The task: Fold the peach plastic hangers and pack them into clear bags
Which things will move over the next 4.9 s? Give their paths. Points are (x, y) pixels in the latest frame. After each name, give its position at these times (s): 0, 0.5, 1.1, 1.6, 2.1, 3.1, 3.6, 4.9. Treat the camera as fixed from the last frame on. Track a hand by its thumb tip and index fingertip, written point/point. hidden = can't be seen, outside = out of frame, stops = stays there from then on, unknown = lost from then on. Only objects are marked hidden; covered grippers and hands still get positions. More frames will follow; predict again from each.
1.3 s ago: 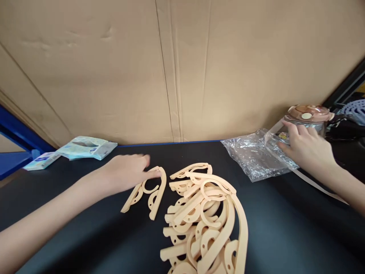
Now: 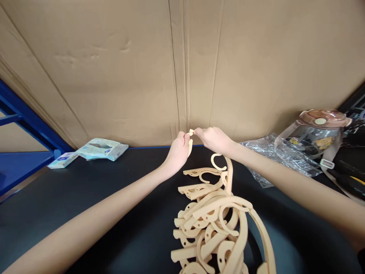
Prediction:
peach folding hanger: (221, 160) (210, 148) (192, 131) (194, 147) (200, 145) (216, 151) (204, 135) hidden
peach folding hanger: (202, 182) (202, 182) (202, 182) (202, 182) (202, 182) (202, 182) (202, 182) (183, 183)
left hand: (193, 135)/(191, 135) (171, 146)/(170, 144) (202, 130)/(200, 136) (205, 149)/(192, 148) (200, 124)/(200, 129) (204, 138)/(204, 143) (194, 130)/(198, 144) (177, 176)/(175, 173)
right hand: (199, 135)/(197, 135) (186, 119)/(188, 128) (225, 117)/(215, 106) (215, 141)/(208, 144) (201, 134)/(194, 144) (210, 134)/(206, 136) (227, 112)/(222, 116) (192, 163)/(196, 165)

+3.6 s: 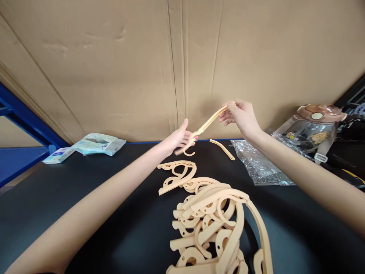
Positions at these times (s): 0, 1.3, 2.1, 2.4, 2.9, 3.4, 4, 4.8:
peach folding hanger: (179, 176) (182, 176) (208, 138) (220, 149) (240, 130) (221, 144) (194, 152) (194, 144)
left hand: (192, 124)/(197, 139) (175, 170)/(173, 167) (191, 122)/(190, 129) (199, 125)/(196, 134) (204, 131)/(202, 132) (183, 130)/(182, 130) (211, 148)/(200, 154) (198, 130)/(195, 132)
right hand: (225, 106)/(220, 110) (190, 157)/(195, 159) (208, 120)/(200, 118) (213, 127)/(206, 129) (205, 125)/(205, 122) (224, 109)/(223, 111) (213, 140)/(207, 142) (202, 144)/(206, 144)

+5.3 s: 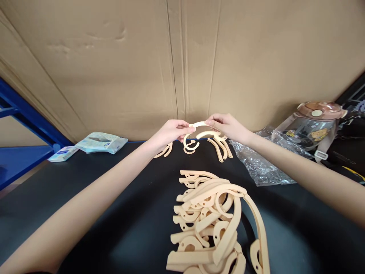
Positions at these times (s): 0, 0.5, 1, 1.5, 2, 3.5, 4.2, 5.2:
peach folding hanger: (200, 129) (210, 143) (202, 130) (202, 143) (195, 144) hidden hidden hidden
peach folding hanger: (229, 194) (229, 194) (229, 194) (229, 194) (229, 194) (227, 193) (241, 168) (194, 132)
left hand: (198, 130)/(194, 132) (202, 133)/(200, 139) (195, 127)/(198, 139) (209, 138)/(201, 148) (200, 137)/(200, 141) (196, 188)/(187, 184) (208, 138)/(208, 147) (184, 127)/(194, 142)
right hand: (204, 121)/(207, 130) (209, 132)/(206, 135) (222, 107)/(222, 110) (210, 136)/(207, 137) (204, 138)/(204, 140) (215, 189)/(216, 183) (219, 140)/(218, 141) (225, 108)/(228, 108)

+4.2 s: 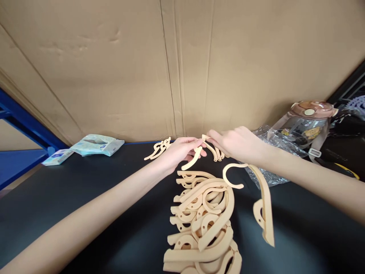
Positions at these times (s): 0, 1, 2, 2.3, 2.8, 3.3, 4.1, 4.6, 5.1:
peach folding hanger: (237, 167) (191, 133) (181, 149) (181, 148) (202, 130) (236, 145) (208, 153) (204, 151) (198, 141)
left hand: (205, 138)/(204, 147) (181, 128)/(191, 143) (194, 139)/(192, 146) (187, 126)/(181, 140) (184, 124)/(187, 134) (197, 137)/(195, 137) (190, 141)/(186, 138) (186, 146)/(185, 142) (191, 133)/(190, 144)
right hand: (215, 140)/(215, 141) (221, 109)/(223, 109) (200, 144)/(202, 140) (196, 143)/(200, 142) (202, 122)/(200, 121) (210, 125)/(207, 132) (219, 118)/(217, 124) (226, 126)/(222, 126) (228, 128)/(228, 128)

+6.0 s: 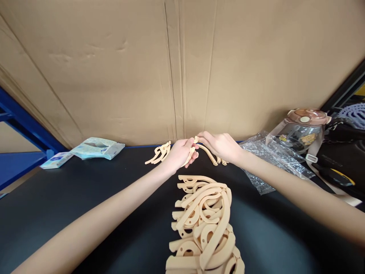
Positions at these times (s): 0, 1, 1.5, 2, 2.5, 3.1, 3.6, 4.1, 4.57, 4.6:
peach folding hanger: (212, 212) (212, 212) (212, 204) (219, 171) (226, 160) (264, 158) (245, 148) (196, 147) (194, 150) (193, 150)
left hand: (194, 139)/(199, 149) (166, 147)/(161, 146) (196, 173)/(180, 183) (198, 161)/(194, 156) (208, 151)/(208, 157) (203, 152)/(203, 161) (178, 136)/(178, 140) (201, 150)/(206, 152) (203, 144)/(205, 153) (204, 146)/(204, 154)
right hand: (204, 139)/(202, 137) (200, 145)/(205, 143) (206, 187)/(207, 188) (217, 150)/(218, 149) (222, 145)/(222, 149) (222, 141)/(221, 144) (235, 110)/(233, 113) (212, 141)/(212, 140) (202, 143)/(202, 147) (202, 142)/(202, 147)

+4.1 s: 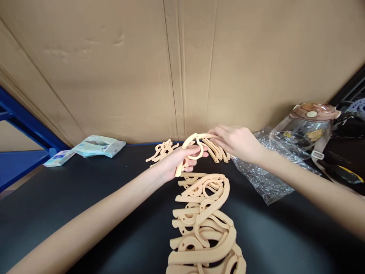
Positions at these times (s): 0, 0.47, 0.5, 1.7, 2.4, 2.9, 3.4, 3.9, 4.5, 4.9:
peach folding hanger: (197, 145) (194, 148) (194, 148) (204, 130) (204, 127) (243, 147) (206, 131) (204, 147) hidden hidden
left hand: (201, 147)/(207, 149) (203, 141)/(206, 150) (204, 143)/(205, 151) (200, 135)/(202, 140) (195, 129)/(194, 141) (199, 141)/(196, 141) (193, 129)/(198, 144) (206, 143)/(203, 151) (171, 141)/(168, 139) (186, 155)/(178, 162)
right hand: (213, 138)/(213, 137) (203, 140)/(203, 144) (202, 139)/(203, 144) (210, 128)/(206, 130) (211, 126)/(205, 127) (214, 125)/(212, 133) (227, 124)/(227, 123) (213, 143)/(212, 143) (203, 142)/(206, 138) (197, 177)/(201, 173)

